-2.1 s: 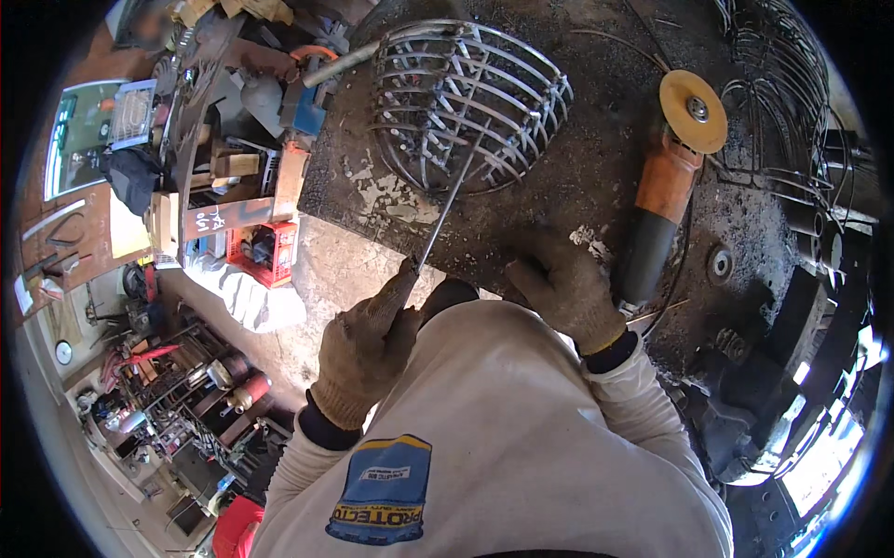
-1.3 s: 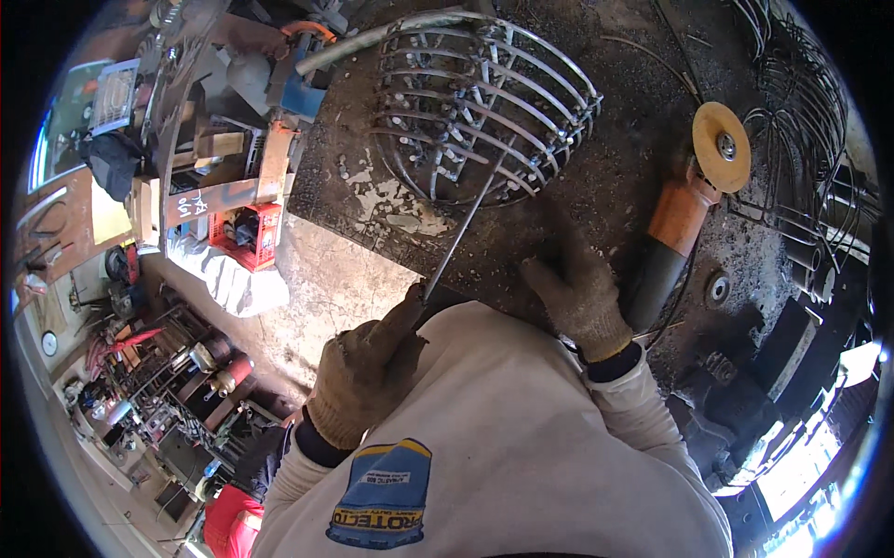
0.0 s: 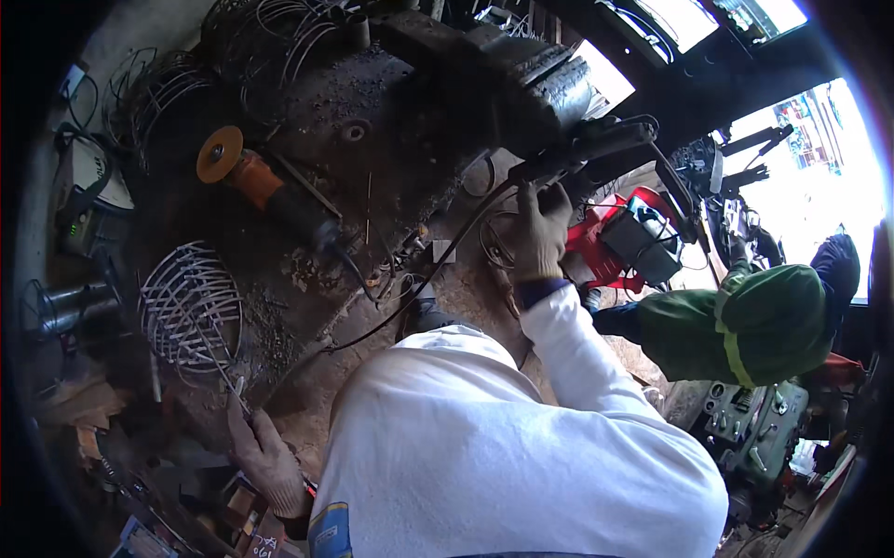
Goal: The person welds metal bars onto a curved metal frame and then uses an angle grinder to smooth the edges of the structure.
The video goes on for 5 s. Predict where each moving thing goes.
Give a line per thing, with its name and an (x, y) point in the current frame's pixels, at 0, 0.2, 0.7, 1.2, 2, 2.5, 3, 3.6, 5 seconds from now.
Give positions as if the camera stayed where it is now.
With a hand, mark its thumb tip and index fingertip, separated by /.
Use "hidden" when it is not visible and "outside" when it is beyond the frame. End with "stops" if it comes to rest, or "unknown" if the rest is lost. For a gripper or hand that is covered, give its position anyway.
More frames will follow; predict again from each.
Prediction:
welding electrode holder: (587, 145) (572, 144) (620, 120) (439, 45) (248, 155) (207, 219) (214, 227) (220, 237) hidden
left hand: (254, 414)/(237, 397) (253, 415)/(234, 395) (262, 405)/(235, 386) (266, 406)/(234, 385) (273, 409)/(242, 387) (280, 409)/(244, 388) (279, 413)/(246, 392) (278, 413)/(245, 392) (286, 410)/(259, 394)
right hand: (524, 187)/(549, 185) (516, 163)/(535, 166) (567, 129)/(567, 127) (418, 143)/(406, 111) (273, 162)/(267, 152) (222, 224)/(227, 199) (230, 234)/(234, 201) (237, 233)/(244, 201) (266, 183)/(229, 153)

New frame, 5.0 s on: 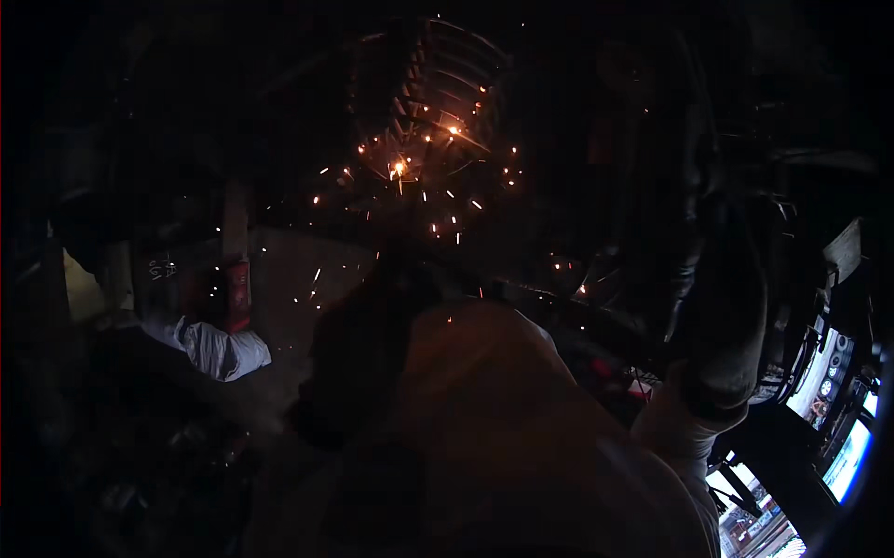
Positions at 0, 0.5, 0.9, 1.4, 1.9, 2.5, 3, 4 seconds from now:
welding electrode holder: hidden (608, 165) (596, 167) (586, 165) (652, 182) (589, 169) (583, 173) (653, 182)
left hand: (406, 301)/(396, 253) (401, 294)/(391, 236) (398, 294)/(392, 240) (401, 300)/(395, 253) (399, 298)/(392, 248) (393, 292)/(390, 233) stops
right hand: (702, 247)/(722, 184) (642, 244)/(639, 188) (637, 239)/(637, 178) (619, 251)/(612, 207) (662, 262)/(683, 196) (631, 245)/(636, 179) (628, 248)/(630, 177) (679, 248)/(694, 190)

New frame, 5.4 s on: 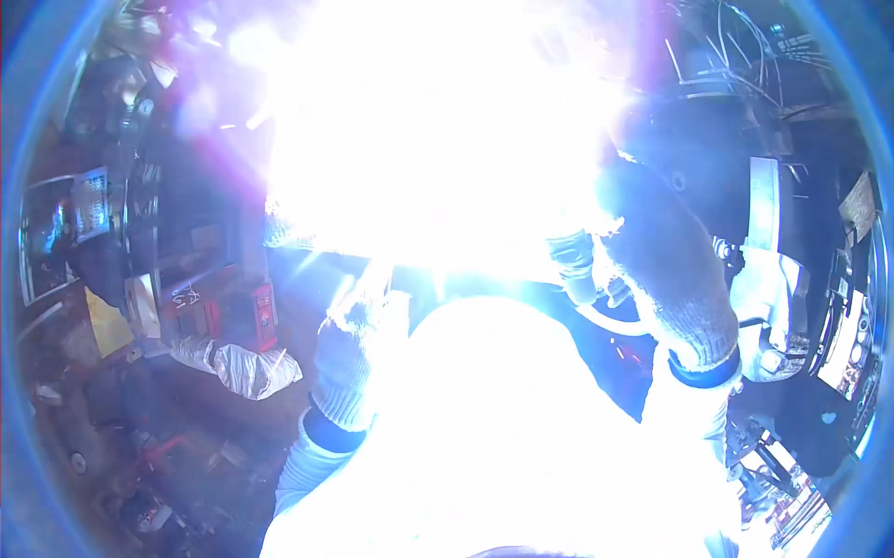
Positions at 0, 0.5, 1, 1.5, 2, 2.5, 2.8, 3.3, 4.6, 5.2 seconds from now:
thin metal rod: hidden (397, 193) (398, 191) (397, 192) (393, 221) (397, 191) (393, 192) (382, 202) (449, 216) (492, 203)
welding electrode holder: hidden (580, 154) (549, 161) (544, 164) (542, 160) (668, 147) (684, 157) (693, 180) (794, 339) (789, 474)
left hand: (392, 312)/(378, 282) (390, 301)/(378, 245) (386, 299)/(378, 244) (388, 298)/(380, 245) (391, 302)/(379, 259) (395, 299)/(383, 244) (386, 298)/(374, 242) (377, 299)/(367, 254) (376, 302)/(388, 268) (437, 244)/(454, 220)
right hand: (611, 252)/(606, 224) (632, 228)/(631, 166) (610, 228)/(609, 162) (599, 229)/(596, 170) (593, 239)/(590, 185) (683, 215)/(680, 160) (677, 221)/(673, 169) (675, 234)/(674, 186) (720, 343)/(757, 302) (773, 450)/(782, 456)

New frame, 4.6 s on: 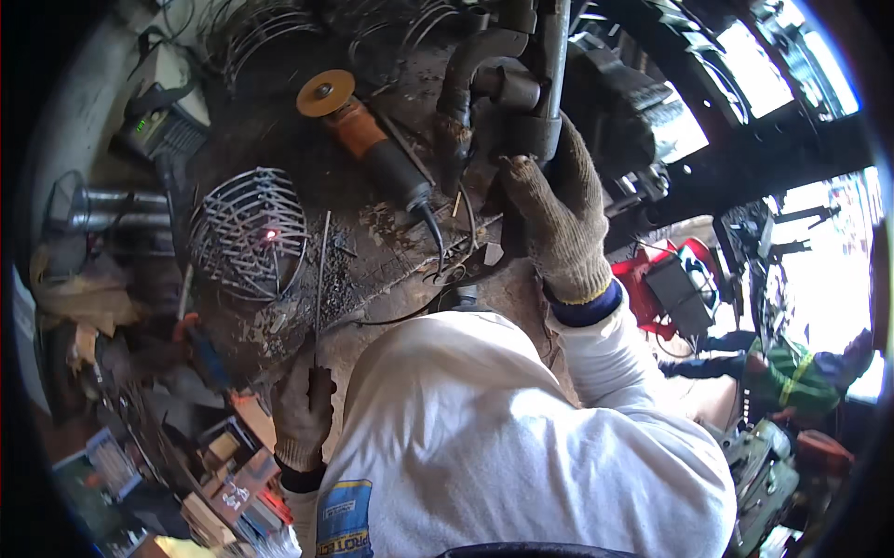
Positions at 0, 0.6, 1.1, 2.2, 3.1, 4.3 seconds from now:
thin metal rod: (321, 279) (349, 249) (342, 255) (171, 185) (250, 120) hidden
welding electrode holder: (506, 77) (771, 170) (685, 164) (642, 188) stops
left hand: (317, 371)/(312, 344) (339, 306)/(336, 281) (346, 301)/(337, 274) (161, 263)/(161, 239) (203, 139)/(207, 131) (375, 326)/(370, 308)
right hand: (507, 159)/(525, 106) (738, 181)/(756, 176) (671, 160)/(690, 160) (484, 236)/(511, 201) (565, 238)/(573, 226) (368, 174)/(389, 138)

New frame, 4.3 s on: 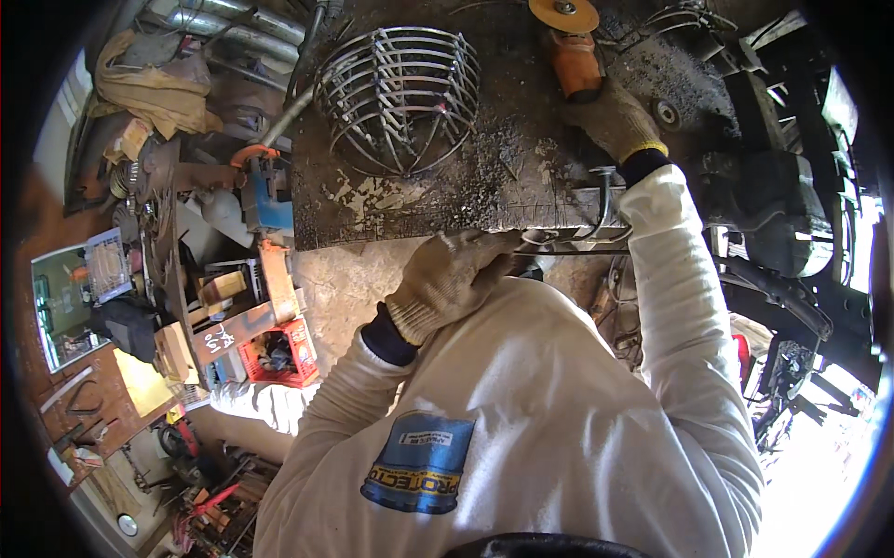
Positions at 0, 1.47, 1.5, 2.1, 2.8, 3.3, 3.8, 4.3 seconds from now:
orange angle grinder: (578, 67) (582, 158) (577, 154) (551, 198) (544, 187) (525, 182) (530, 182) (536, 185)
left hand: (507, 259)/(513, 239) (625, 264)/(599, 224) (624, 267)/(610, 227) (625, 311)/(646, 289) (615, 253)/(651, 255) (585, 241)/(632, 238) (592, 246)/(636, 241) (605, 258)/(643, 247)
right hand: (567, 109)/(597, 89) (609, 147)/(589, 140) (609, 152)/(586, 142) (558, 254)/(574, 198) (540, 240)/(554, 176) stops

